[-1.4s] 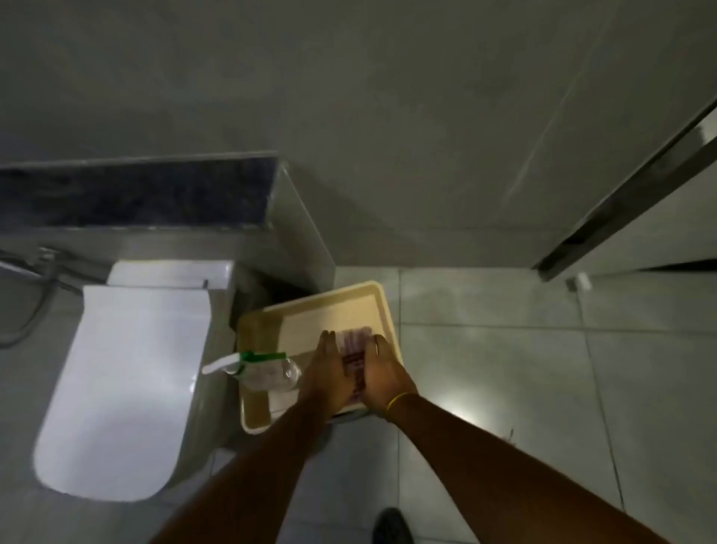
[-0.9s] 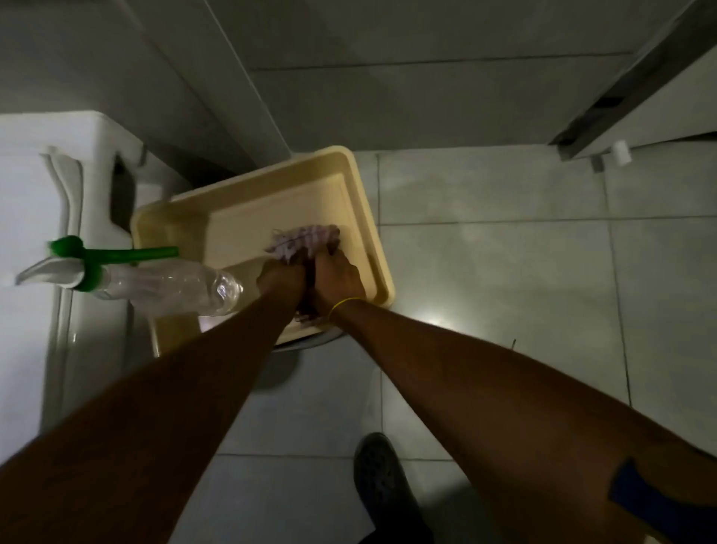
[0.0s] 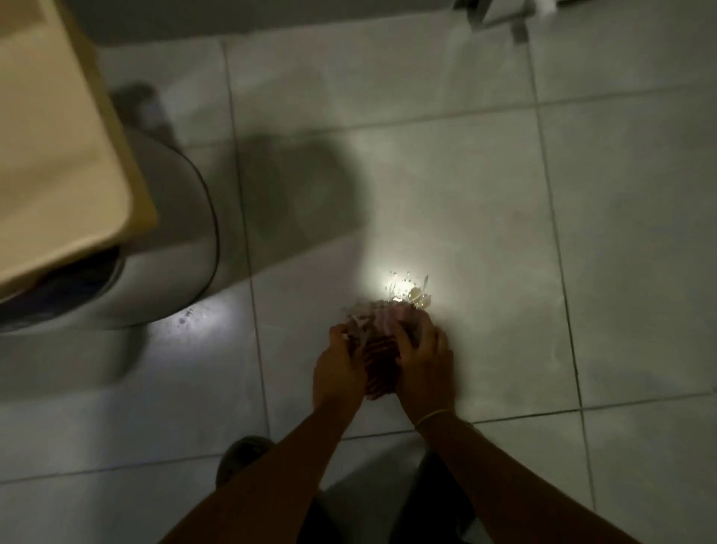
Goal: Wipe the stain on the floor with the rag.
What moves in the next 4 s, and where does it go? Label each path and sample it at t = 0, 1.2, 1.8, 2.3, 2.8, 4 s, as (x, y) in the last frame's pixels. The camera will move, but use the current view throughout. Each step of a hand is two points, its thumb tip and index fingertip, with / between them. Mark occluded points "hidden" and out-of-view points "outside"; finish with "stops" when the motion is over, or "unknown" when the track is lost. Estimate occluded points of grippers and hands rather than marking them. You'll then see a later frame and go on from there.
red and white striped rag: (381, 345) (457, 269) (375, 360) (425, 275) (470, 326) (396, 268)
left hand: (359, 345)/(354, 332) (327, 347)/(301, 317) (326, 349)/(302, 318) stops
right hand: (396, 351)/(398, 319) (437, 270)/(469, 242) (360, 377)/(372, 334) (389, 290)/(416, 254) (443, 338)/(468, 298) (367, 276)/(394, 239)

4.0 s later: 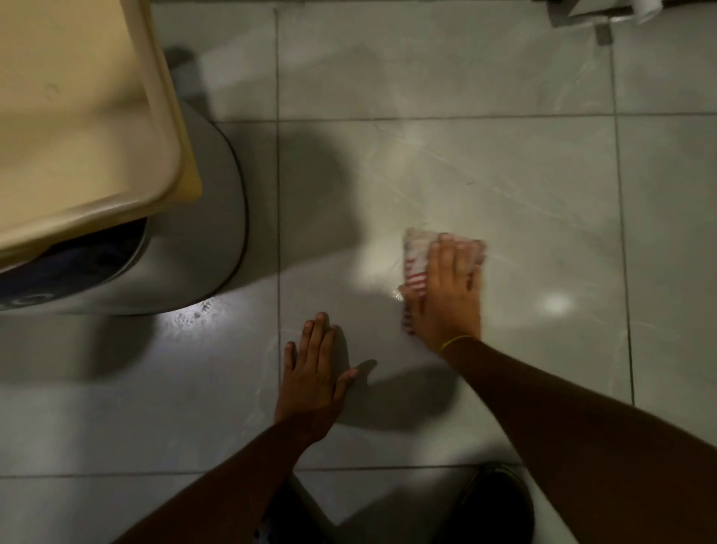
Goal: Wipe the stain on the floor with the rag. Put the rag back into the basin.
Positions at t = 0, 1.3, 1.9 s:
red and white striped rag: (441, 280) (502, 311) outside
left hand: (353, 365)/(330, 324) (495, 298)/(476, 306) outside
right hand: (408, 286)/(442, 248) (515, 310)/(507, 307) outside

